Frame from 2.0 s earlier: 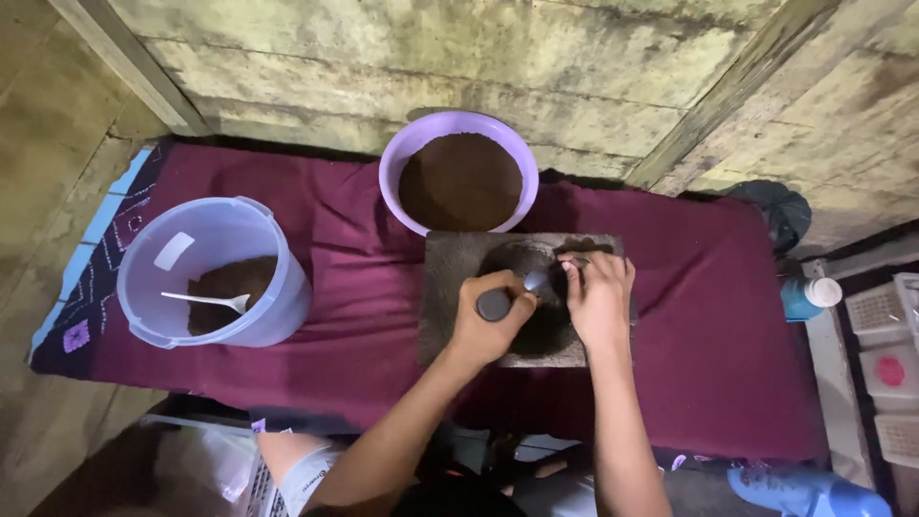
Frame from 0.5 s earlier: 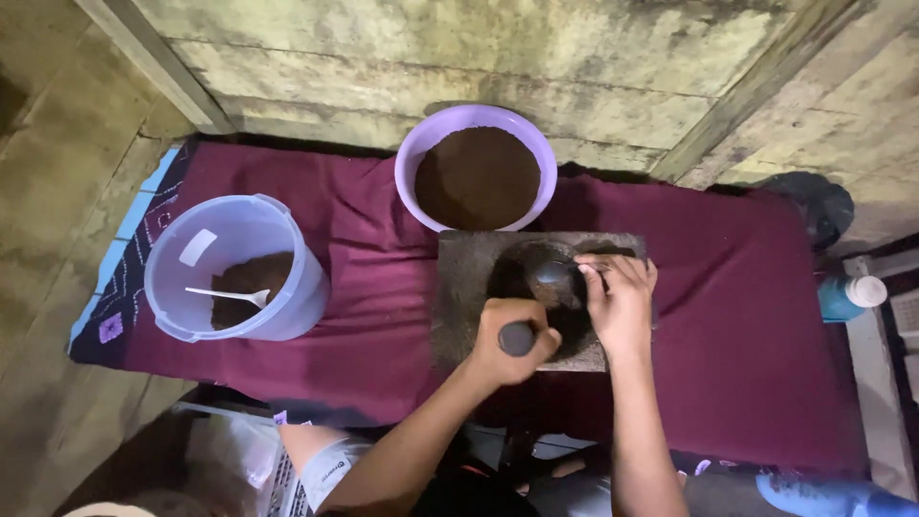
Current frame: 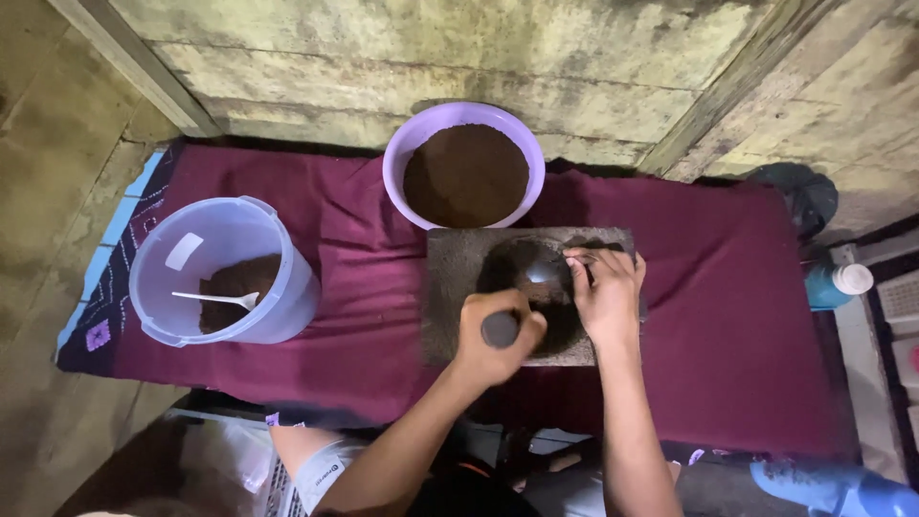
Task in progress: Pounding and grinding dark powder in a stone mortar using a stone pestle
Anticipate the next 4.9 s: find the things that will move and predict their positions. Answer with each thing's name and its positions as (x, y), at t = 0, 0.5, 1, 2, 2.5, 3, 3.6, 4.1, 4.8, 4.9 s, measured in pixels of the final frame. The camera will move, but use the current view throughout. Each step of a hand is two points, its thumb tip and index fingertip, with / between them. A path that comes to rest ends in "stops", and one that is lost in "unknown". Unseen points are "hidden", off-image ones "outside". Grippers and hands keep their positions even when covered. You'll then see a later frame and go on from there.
dark stone pestle: (503, 326) (496, 323) (496, 335) (508, 318) (510, 335) (491, 335) (495, 321) (507, 328) (471, 310) (466, 319)
left hand: (540, 313)/(524, 337) (535, 303)/(517, 313) (543, 315)/(527, 332) (541, 315)/(549, 325) (543, 334)/(554, 341) (525, 332)/(532, 339) (531, 313)/(533, 318) (541, 324)/(541, 329) (496, 294)/(499, 308) (495, 305)/(496, 316)

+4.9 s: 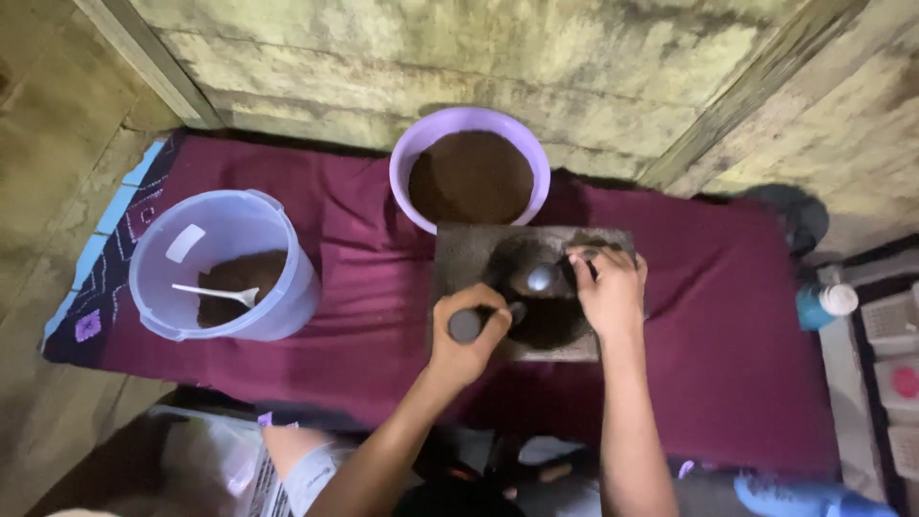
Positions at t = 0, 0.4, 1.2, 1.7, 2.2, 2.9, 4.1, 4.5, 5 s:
dark stone pestle: (477, 322) (519, 332) (509, 298) (538, 321) (516, 319) (526, 320) (531, 311) (520, 313) (510, 298)
left hand: (506, 309)/(507, 320) (552, 320)/(547, 330) (544, 293)/(546, 309) (572, 320)/(571, 330) (553, 321)/(553, 328) (558, 312)/(558, 322) (564, 301)/(565, 312) (548, 303)/(553, 313) (538, 288)/(542, 299)

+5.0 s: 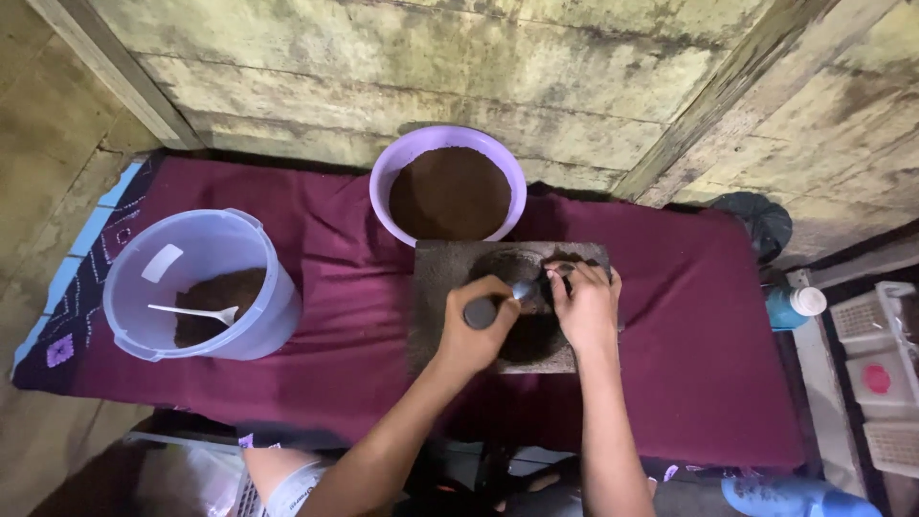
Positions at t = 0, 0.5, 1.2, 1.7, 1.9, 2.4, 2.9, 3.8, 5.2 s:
dark stone pestle: (485, 310) (471, 315) (468, 346) (469, 343) (453, 349) (472, 355) (510, 365) (501, 322) (503, 356)
left hand: (512, 299)/(516, 310) (505, 309)/(506, 316) (505, 334)/(500, 348) (502, 339)/(492, 350) (491, 345)/(476, 364) (516, 346)/(498, 365) (548, 357)/(537, 372) (532, 310)/(531, 324) (539, 342)/(543, 359)

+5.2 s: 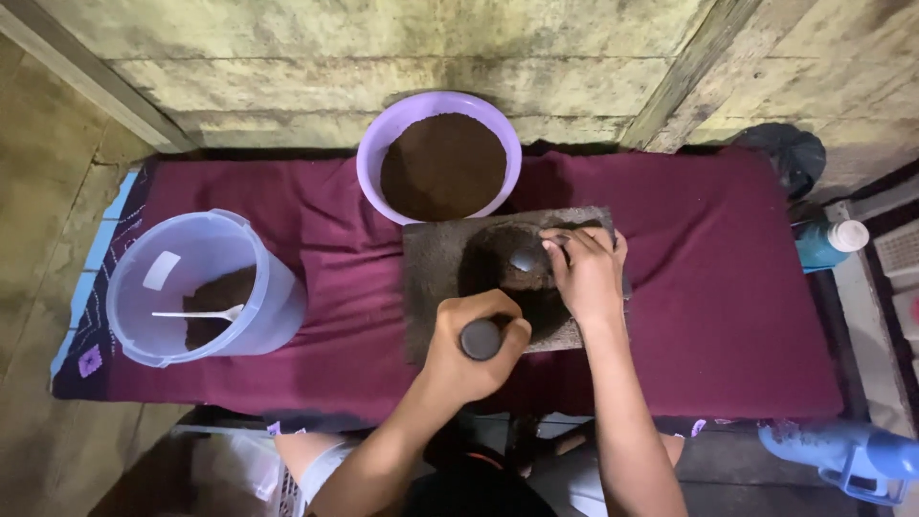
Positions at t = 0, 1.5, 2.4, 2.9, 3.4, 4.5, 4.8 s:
dark stone pestle: (484, 336) (460, 334) (457, 339) (452, 317) (429, 300) (455, 286) (460, 291)
left hand: (521, 317)/(527, 335) (502, 311)/(496, 334) (501, 323)/(498, 342) (496, 305)/(484, 323) (457, 279)/(447, 306) (488, 266)/(489, 303) (482, 270)/(472, 319)

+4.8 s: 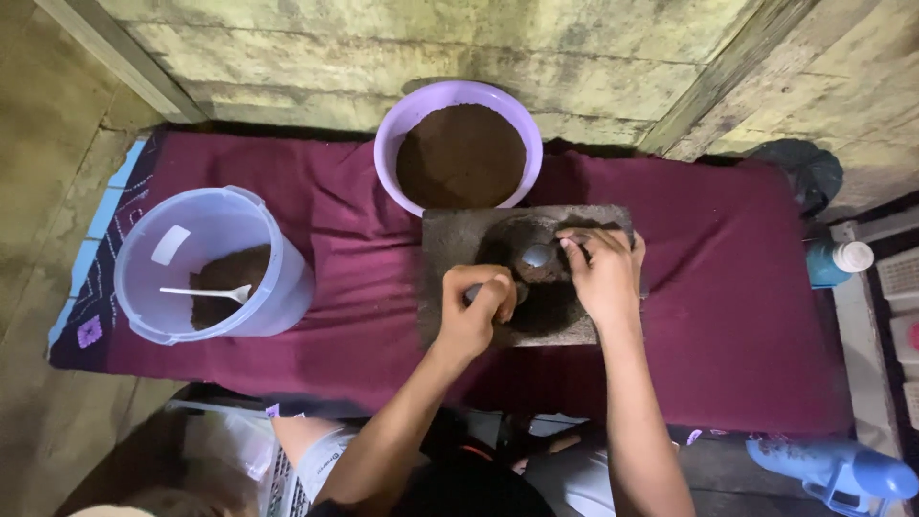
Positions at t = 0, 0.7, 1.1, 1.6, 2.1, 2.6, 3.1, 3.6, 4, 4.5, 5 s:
dark stone pestle: (487, 293) (494, 301) (494, 265) (497, 284) (492, 327) (477, 302) (472, 320) (482, 309) (494, 302) (475, 303) (494, 319)
left hand: (512, 273)/(497, 322) (530, 277)/(515, 333) (534, 249)/(517, 271) (541, 271)/(553, 251) (546, 314)/(516, 341) (516, 282)/(499, 314) (519, 303)/(502, 332) (519, 295)/(501, 324) (532, 284)/(513, 315) (511, 280)/(497, 312) (529, 298)/(514, 328)
right hand: (562, 242)/(563, 241) (566, 244)/(567, 244) (563, 240)/(565, 236) (563, 245)/(565, 240) (563, 244)/(568, 246) (571, 244)/(571, 249) (565, 245)/(565, 249) (563, 246)/(562, 250) (563, 251)/(564, 254) (557, 257)/(557, 263) (565, 243)/(564, 247)

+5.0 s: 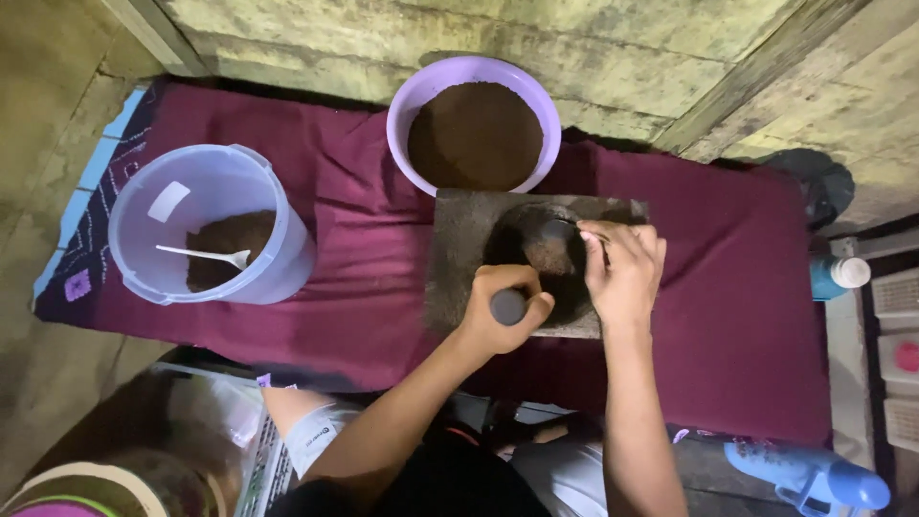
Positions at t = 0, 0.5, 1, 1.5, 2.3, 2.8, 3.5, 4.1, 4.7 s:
dark stone pestle: (510, 304) (510, 304) (496, 284) (509, 295) (506, 306) (493, 309) (500, 274) (513, 291) (527, 289)
metal spoon: (570, 225) (565, 229) (564, 240) (567, 240) (565, 237) (567, 237) (564, 244) (567, 239) (564, 235)
left hand: (548, 285)/(530, 315) (554, 288)/(529, 316) (534, 269)/(516, 296) (552, 281)/(532, 309) (550, 289)/(526, 322) (535, 298)/(521, 325) (535, 268)/(527, 289) (549, 288)/(534, 303) (571, 287)/(536, 305)

